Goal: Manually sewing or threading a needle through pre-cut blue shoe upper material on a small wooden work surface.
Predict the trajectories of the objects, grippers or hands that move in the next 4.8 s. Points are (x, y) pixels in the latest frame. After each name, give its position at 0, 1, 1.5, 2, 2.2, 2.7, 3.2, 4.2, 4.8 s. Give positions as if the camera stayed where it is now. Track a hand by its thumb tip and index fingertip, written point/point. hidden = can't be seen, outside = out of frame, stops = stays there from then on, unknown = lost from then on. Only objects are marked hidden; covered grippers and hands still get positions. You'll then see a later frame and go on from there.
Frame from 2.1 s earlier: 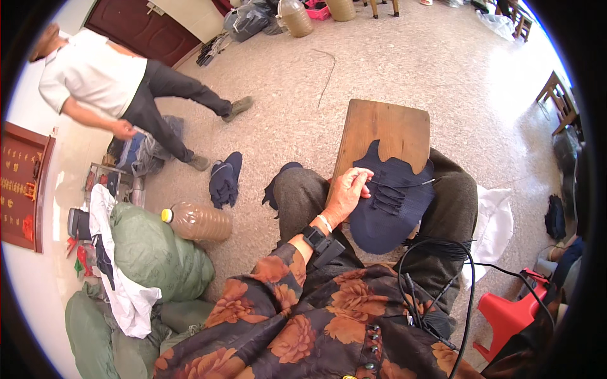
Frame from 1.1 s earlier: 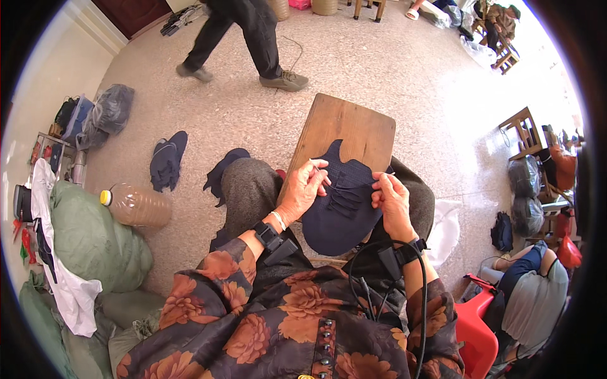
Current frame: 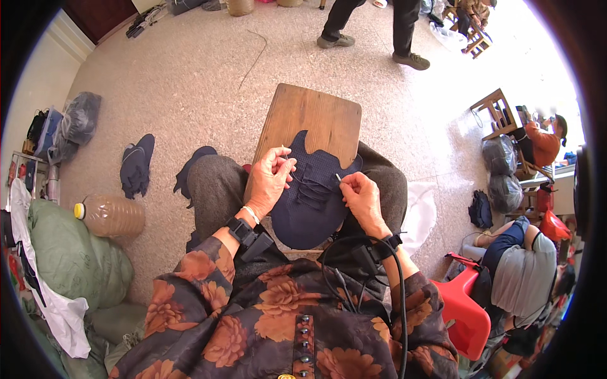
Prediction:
dark shoelace: (314, 186) (311, 190) (315, 191) (316, 194) (316, 193) (317, 194) (315, 187) (326, 182) (322, 184)
left hand: (293, 159)/(294, 154) (294, 168)/(295, 164) (308, 188)/(305, 181) (308, 183)/(307, 176) (308, 185)/(307, 179) (310, 187)/(309, 180) (303, 181)/(305, 176) (325, 175)/(323, 173) (313, 171)/(316, 169)
right hand: (343, 186)/(343, 185) (343, 190)/(342, 189) (340, 182)/(341, 181) (344, 196)/(343, 195) (344, 198)/(342, 196) (343, 194)/(344, 194) (339, 180)/(341, 180) (340, 177)/(340, 174) (344, 174)/(339, 171)

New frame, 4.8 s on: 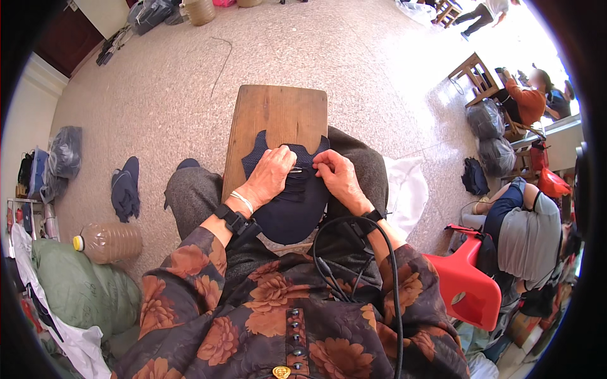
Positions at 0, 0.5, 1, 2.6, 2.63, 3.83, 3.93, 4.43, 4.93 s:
dark shoelace: (299, 177) (297, 178) (297, 177) (296, 177) (296, 177) (282, 176) (283, 176) (291, 177) (292, 183)
left hand: (288, 166)/(290, 163) (287, 169)/(298, 166) (291, 167)/(296, 162) (294, 164)/(294, 164) (293, 164)/(293, 164) (261, 152)/(263, 155) (259, 150)/(260, 154) (297, 163)/(294, 167) (288, 169)/(286, 165)
right hand: (320, 164)/(315, 161) (320, 163)/(316, 161) (313, 172)/(312, 167) (316, 169)/(319, 170) (316, 168)/(318, 169) (304, 173)/(300, 170) (303, 171)/(300, 168) (290, 154)/(286, 152) (296, 150)/(279, 159)

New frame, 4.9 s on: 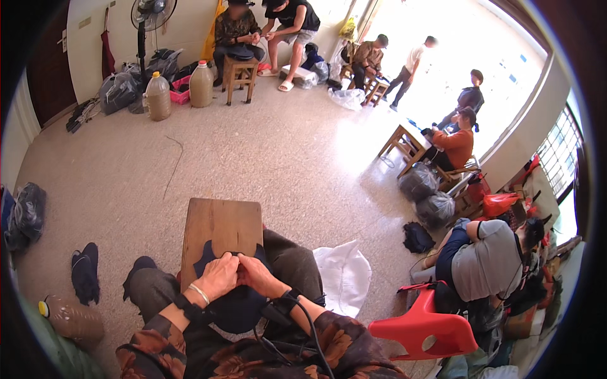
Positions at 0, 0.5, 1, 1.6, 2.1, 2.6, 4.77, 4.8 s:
left hand: (234, 270)/(232, 266) (235, 271)/(239, 263) (213, 265)/(214, 259) (215, 271)/(216, 268) (218, 270)/(218, 271) (221, 272)/(221, 270) stops
right hand: (240, 254)/(226, 262) (242, 253)/(229, 261) (241, 266)/(234, 263) (246, 268)/(242, 264) (244, 271)/(239, 265) (242, 272)/(236, 267) (240, 271)/(243, 267) (240, 271)/(243, 267)

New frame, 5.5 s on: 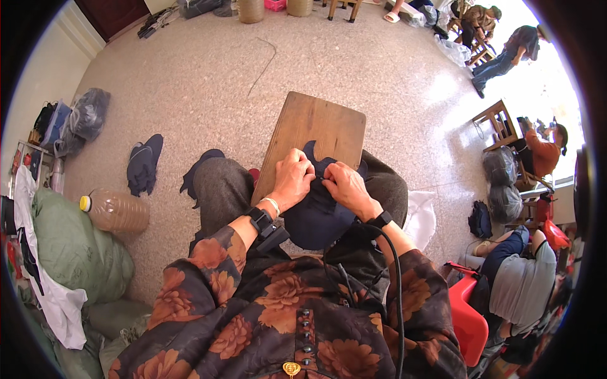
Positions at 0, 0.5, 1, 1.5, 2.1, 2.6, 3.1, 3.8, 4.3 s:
dark shoelace: (319, 189) (320, 192) (326, 193) (333, 188) (337, 192) (334, 191) (334, 193) (326, 199) (324, 193)
left hand: (313, 178)/(310, 176) (310, 177)/(309, 175) (309, 180)/(309, 176) (335, 184)/(337, 174) (334, 186)/(333, 183) (330, 184)/(328, 183) (330, 184)/(329, 184) (326, 191)/(326, 189) (324, 194)/(322, 190)
right hand: (325, 183)/(330, 180) (327, 181)/(331, 181) (344, 183)/(347, 181) (342, 184)/(345, 184) (343, 197)/(346, 190) (341, 197)/(345, 189) (343, 198)/(347, 191) (341, 197)/(344, 193) (335, 203)/(339, 195)

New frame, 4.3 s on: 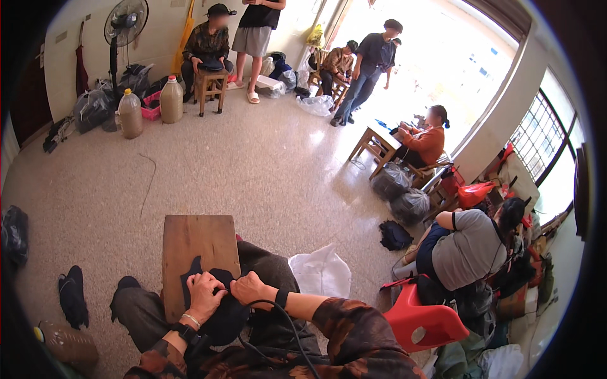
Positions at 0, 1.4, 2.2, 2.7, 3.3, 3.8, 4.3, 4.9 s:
navy blue shoe upper: (222, 302) (218, 302) (217, 302) (216, 301) (205, 293) (208, 293) (214, 298) (219, 300)
left hand: (225, 293)/(222, 290) (219, 291)/(216, 288) (218, 281)/(222, 279) (208, 277)/(209, 277) (220, 274)/(228, 271) (213, 278)/(217, 275) (195, 277)/(199, 280) (225, 288)/(222, 287)
right hand: (240, 296)/(240, 289) (238, 297)/(240, 290) (221, 283)/(227, 287) (229, 285)/(225, 285) (227, 272)/(218, 258) (223, 280)/(218, 268) (244, 289)/(239, 287) (237, 289)/(239, 287)

